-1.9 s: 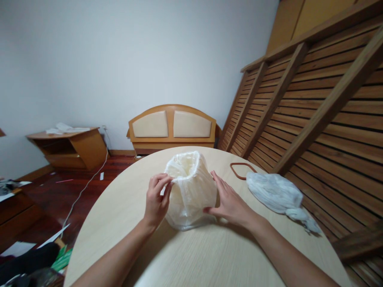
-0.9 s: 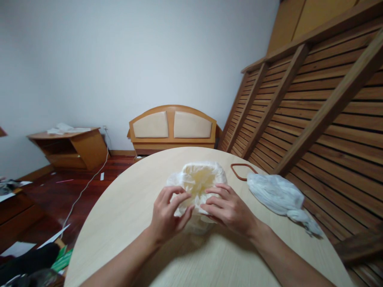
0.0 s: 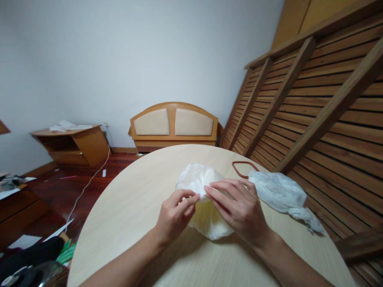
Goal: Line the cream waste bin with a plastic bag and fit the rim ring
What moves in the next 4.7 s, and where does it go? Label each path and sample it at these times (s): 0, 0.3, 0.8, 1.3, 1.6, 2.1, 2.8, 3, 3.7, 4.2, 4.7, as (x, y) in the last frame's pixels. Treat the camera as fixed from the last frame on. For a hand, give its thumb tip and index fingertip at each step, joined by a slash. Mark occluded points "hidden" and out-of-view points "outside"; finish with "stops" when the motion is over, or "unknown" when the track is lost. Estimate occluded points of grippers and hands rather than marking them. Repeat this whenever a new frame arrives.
cream waste bin: (205, 209) (203, 203) (204, 200) (203, 202) (202, 204) (201, 207) (203, 203) (207, 199) (202, 205) (199, 209) (207, 198)
left hand: (191, 201)/(200, 197) (188, 197)/(196, 192) (193, 200)/(192, 186) (189, 197)/(190, 185) (186, 192)/(191, 191) (187, 195)/(198, 191) (190, 196)/(192, 189) (188, 194)/(189, 185) (189, 196)/(193, 184) (194, 199)/(197, 192) (187, 193)/(188, 178)
right hand: (213, 193)/(205, 189) (216, 188)/(210, 182) (216, 187)/(209, 180) (217, 188)/(210, 180) (215, 189)/(208, 183) (212, 198)/(202, 190) (219, 189)/(210, 181) (223, 182)/(216, 177) (218, 191)/(204, 183) (211, 199)/(198, 191) (225, 179)/(217, 175)

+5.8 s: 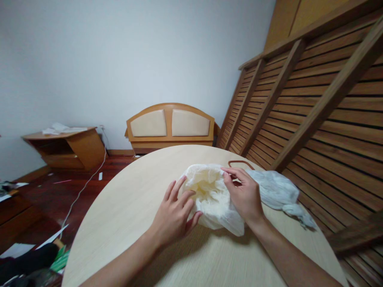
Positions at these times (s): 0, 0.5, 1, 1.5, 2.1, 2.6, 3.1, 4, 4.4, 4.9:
cream waste bin: (208, 196) (208, 198) (199, 211) (195, 214) (196, 211) (199, 211) (197, 213) (192, 203) stops
translucent white plastic bin liner: (211, 199) (211, 200) (200, 205) (195, 206) (196, 204) (198, 204) (198, 206) (193, 199) stops
left hand: (199, 211)/(196, 205) (206, 224)/(207, 211) (194, 202)/(199, 191) (190, 200)/(199, 193) (187, 195)/(190, 193) (192, 202)/(193, 186) (190, 198)/(196, 192) (179, 187)/(183, 178) (178, 187)/(184, 176) (179, 190)/(185, 175)
right hand: (226, 172)/(220, 171) (223, 174)/(218, 172) (208, 196)/(199, 190) (201, 200)/(205, 195) (206, 192)/(201, 190) (207, 194)/(200, 192) (203, 198)/(196, 193) (208, 192)/(198, 180) (209, 189)/(201, 183) (208, 191)/(196, 181)

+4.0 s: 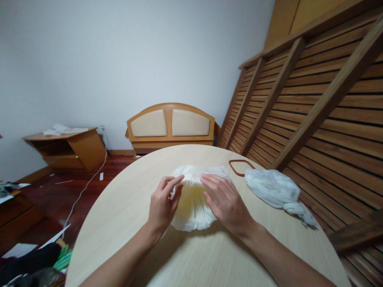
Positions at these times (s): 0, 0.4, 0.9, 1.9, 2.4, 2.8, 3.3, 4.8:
cream waste bin: (193, 202) (194, 202) (194, 202) (190, 197) (191, 193) (192, 198) (193, 196) (193, 191)
left hand: (180, 186)/(184, 177) (179, 187)/(185, 175) (180, 189)/(186, 174) (173, 181)/(175, 170) (180, 182)/(178, 171) (181, 185)/(182, 173) (180, 182)/(178, 172) (176, 178)/(173, 169)
right hand: (209, 192)/(199, 179) (210, 188)/(201, 182) (208, 190)/(197, 180) (201, 205)/(196, 188) (194, 203)/(184, 194) (188, 196)/(188, 198) (184, 200)/(180, 204) (180, 205)/(188, 210)

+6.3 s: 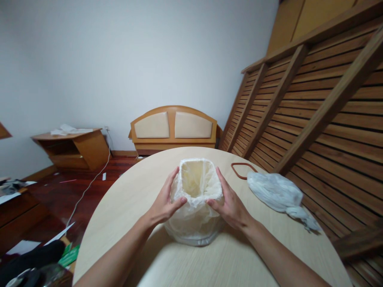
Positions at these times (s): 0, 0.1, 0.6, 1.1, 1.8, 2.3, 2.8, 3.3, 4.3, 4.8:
translucent white plastic bin liner: (196, 203) (196, 203) (199, 204) (200, 204) (200, 198) stops
brown rim ring: (244, 171) (244, 171) (244, 171) (244, 171) (244, 171) (244, 171) (244, 171) (244, 171) (232, 172) (228, 166)
left hand: (186, 199)/(179, 168) (188, 202)/(180, 168) (194, 194)/(183, 168) (194, 197)/(178, 168) (193, 202)/(177, 173) (195, 204)/(178, 175) (189, 196)/(192, 179) (189, 198)/(193, 180) (187, 198)/(194, 181) (186, 196)/(194, 181)
right hand: (206, 199)/(216, 167) (206, 199)/(216, 167) (209, 190)/(216, 166) (207, 195)/(216, 166) (208, 200)/(219, 168) (210, 205)/(219, 171) (213, 202)/(215, 173) (232, 182)/(230, 176) (228, 185)/(226, 177) (233, 177)/(226, 172)

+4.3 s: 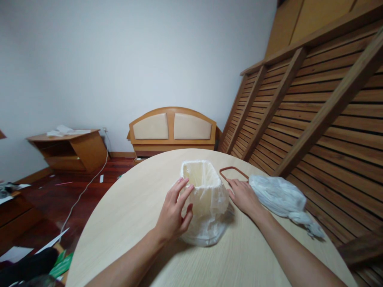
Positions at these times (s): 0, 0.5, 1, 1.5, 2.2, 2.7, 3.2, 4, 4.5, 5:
cream waste bin: (202, 203) (202, 203) (204, 206) (214, 216) (211, 225) (211, 225) (211, 225) (207, 225) (204, 226) (204, 226)
translucent white plastic bin liner: (203, 203) (203, 203) (205, 206) (215, 217) (211, 230) (211, 230) (211, 230) (208, 229) (204, 230) (204, 231)
brown rim ring: (234, 176) (230, 170) (233, 158) (236, 158) (219, 188) (214, 212) (189, 173) (179, 163) (188, 166) (188, 166)
left hand: (188, 204)/(194, 186) (186, 202)/(194, 186) (189, 199)/(194, 198) (194, 219)/(202, 219) (176, 198)/(173, 175) (174, 199)/(183, 190) (163, 191)/(168, 186) (161, 178)/(164, 176) (167, 179)/(171, 178) (166, 180)/(169, 177)
right hand: (229, 188)/(226, 180) (234, 180)/(227, 175) (240, 182)/(233, 171) (247, 178)/(243, 175) (243, 191)/(237, 187) (241, 199)/(235, 196) (241, 199)/(230, 177) (230, 201)/(217, 178) (230, 188)/(214, 177) (238, 185)/(224, 178)

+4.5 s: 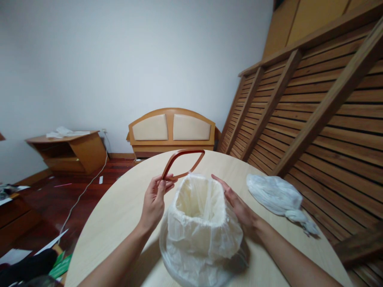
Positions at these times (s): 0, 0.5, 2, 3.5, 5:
brown rim ring: (183, 165) (183, 165) (184, 175) (185, 177) (196, 186)
left hand: (164, 179)/(169, 178) (164, 180)/(167, 177) (163, 181)/(168, 177) (162, 192)/(171, 187) (172, 195)/(179, 189)
right hand: (227, 188)/(211, 177) (234, 184)/(221, 177) (219, 218)/(209, 214) (223, 209)/(218, 184) (222, 199)/(213, 185)

